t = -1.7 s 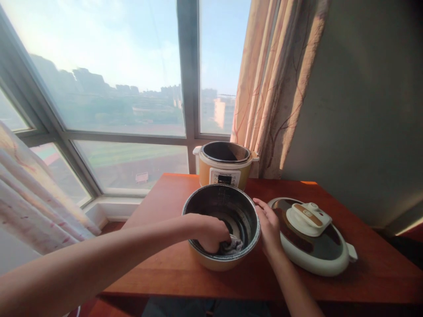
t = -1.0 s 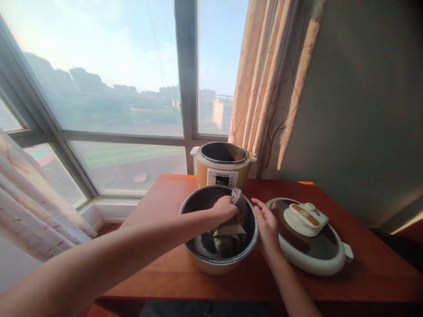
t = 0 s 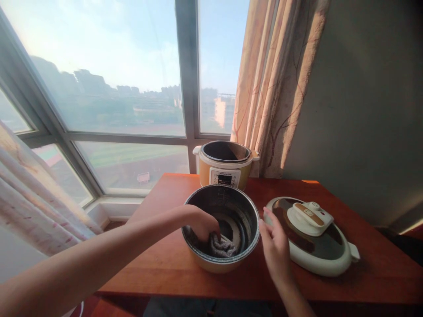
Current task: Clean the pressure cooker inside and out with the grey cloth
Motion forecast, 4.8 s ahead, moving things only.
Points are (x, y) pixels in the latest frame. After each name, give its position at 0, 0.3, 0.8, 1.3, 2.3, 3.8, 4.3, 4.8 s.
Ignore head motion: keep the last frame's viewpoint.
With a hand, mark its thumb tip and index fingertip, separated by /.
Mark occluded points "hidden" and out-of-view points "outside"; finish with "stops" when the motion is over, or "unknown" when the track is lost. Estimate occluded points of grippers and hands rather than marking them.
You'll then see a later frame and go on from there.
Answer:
grey cloth: (222, 246) (233, 243) (229, 217) (230, 248) (226, 221) (240, 244) (238, 233) (226, 247)
left hand: (202, 242)/(216, 250) (218, 246)/(228, 253) (236, 213)/(239, 211) (213, 244)/(219, 252) (229, 209)/(231, 208) (225, 247)/(239, 256) (247, 233)/(248, 224) (205, 245)/(215, 257)
right hand: (260, 220)/(264, 208) (256, 235)/(264, 218) (256, 229)/(259, 214) (262, 212)/(265, 201) (255, 205)/(253, 200) (259, 216)/(258, 208) (260, 215)/(257, 207) (254, 203)/(254, 194)

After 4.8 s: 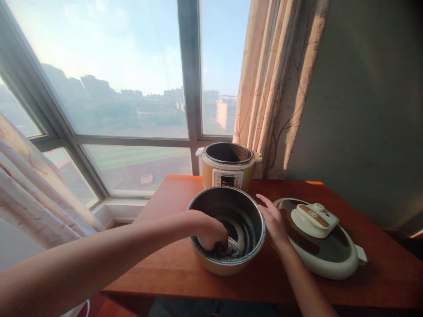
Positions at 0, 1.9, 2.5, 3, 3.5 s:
golden inner pot with black lining: (226, 230) (234, 236) (223, 232) (221, 228) (225, 229)
grey cloth: (229, 248) (236, 257) (239, 229) (242, 226) (214, 241)
left hand: (209, 246)/(219, 258) (216, 250)/(235, 261) (246, 225)/(250, 221) (238, 248)/(247, 236) (206, 239)/(210, 243)
right hand: (257, 204)/(256, 195) (277, 228)/(276, 219) (262, 234)/(257, 224) (255, 228)/(254, 215) (259, 223)/(260, 211)

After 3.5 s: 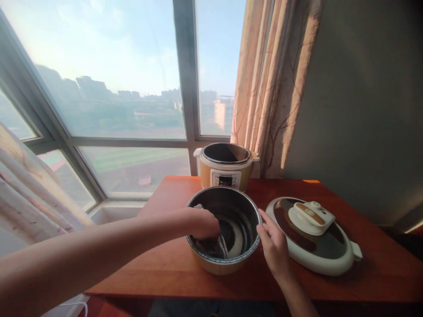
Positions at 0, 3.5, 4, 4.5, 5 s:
golden inner pot with black lining: (223, 229) (220, 235) (214, 231) (218, 229) (200, 227)
grey cloth: (213, 241) (237, 209) (246, 211) (317, 227) (297, 234)
left hand: (205, 239)/(209, 244) (236, 209)/(241, 207) (291, 237)/(293, 231) (261, 261)/(254, 229) (229, 253)/(231, 259)

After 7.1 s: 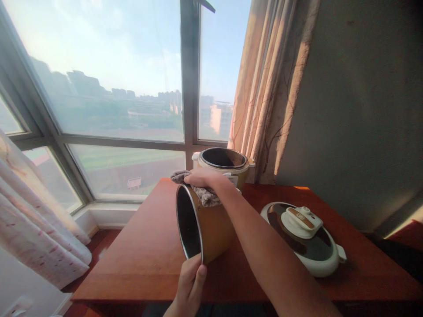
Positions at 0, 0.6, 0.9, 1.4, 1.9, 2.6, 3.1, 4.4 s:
golden inner pot with black lining: (206, 224) (206, 224) (204, 221) (203, 213) (200, 218) (199, 223) (196, 219) (203, 215)
grey cloth: (206, 189) (207, 193) (211, 204) (221, 237) (213, 209) (208, 199) (216, 210) (221, 219)
left hand: (204, 269)/(212, 261) (202, 261)/(213, 255) (204, 250)/(215, 254) (201, 233)/(210, 238) (196, 229)/(204, 227) (194, 264)/(202, 257) (206, 258)/(211, 257) (200, 236)/(209, 233)
right hand: (187, 183)/(190, 183) (186, 183)/(189, 181) (201, 223)/(199, 190) (208, 271)/(217, 241) (199, 225)/(202, 194) (188, 190)/(193, 174) (208, 234)/(210, 200) (208, 242)/(214, 204)

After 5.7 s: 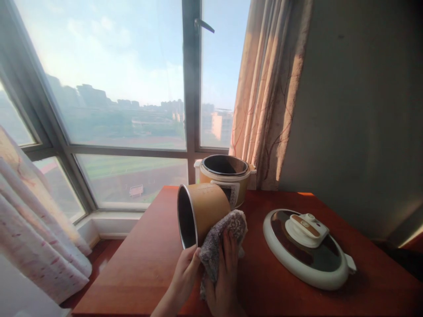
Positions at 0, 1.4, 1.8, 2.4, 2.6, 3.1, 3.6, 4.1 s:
golden inner pot with black lining: (204, 217) (201, 226) (202, 218) (206, 232) (206, 232) (206, 232) (205, 228) (201, 217)
grey cloth: (221, 242) (211, 212) (216, 237) (215, 209) (214, 209) (215, 210) (216, 212) (215, 245)
left hand: (201, 249)/(206, 263) (194, 261)/(201, 275) (195, 248)/(203, 259) (197, 248)/(206, 246) (199, 248)/(198, 242) (198, 259)/(201, 246) (202, 273)/(212, 265) (191, 242)/(197, 261)
right hand: (212, 267)/(220, 240) (199, 228)/(197, 199) (204, 267)/(205, 235) (196, 194)/(196, 189) (196, 195)/(196, 187) (196, 198)/(196, 186) (199, 214)/(200, 191) (201, 272)/(206, 246)

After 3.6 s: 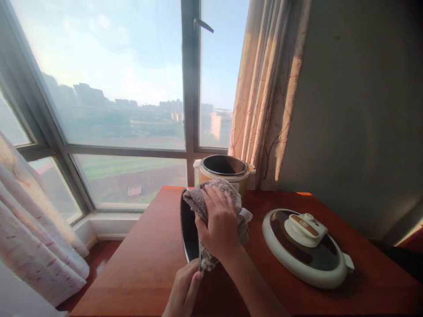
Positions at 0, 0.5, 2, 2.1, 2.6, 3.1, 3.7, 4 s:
golden inner pot with black lining: (205, 228) (201, 218) (203, 217) (203, 218) (200, 226) (199, 230) (200, 221) (204, 218)
grey cloth: (215, 212) (214, 245) (214, 235) (214, 244) (217, 224) (212, 213) (215, 224) (217, 243)
left hand: (202, 273)/(211, 266) (191, 243)/(197, 262) (190, 246)/(197, 256) (191, 240)/(198, 248) (199, 248)/(211, 248) (204, 279)/(209, 264) (197, 264)/(200, 265) (189, 245)/(195, 252)
right hand: (199, 214)/(200, 191) (201, 272)/(205, 247) (201, 263)/(207, 232) (203, 273)/(208, 244) (205, 237)/(206, 206) (197, 201)/(197, 187) (205, 245)/(207, 214) (205, 275)/(207, 246)

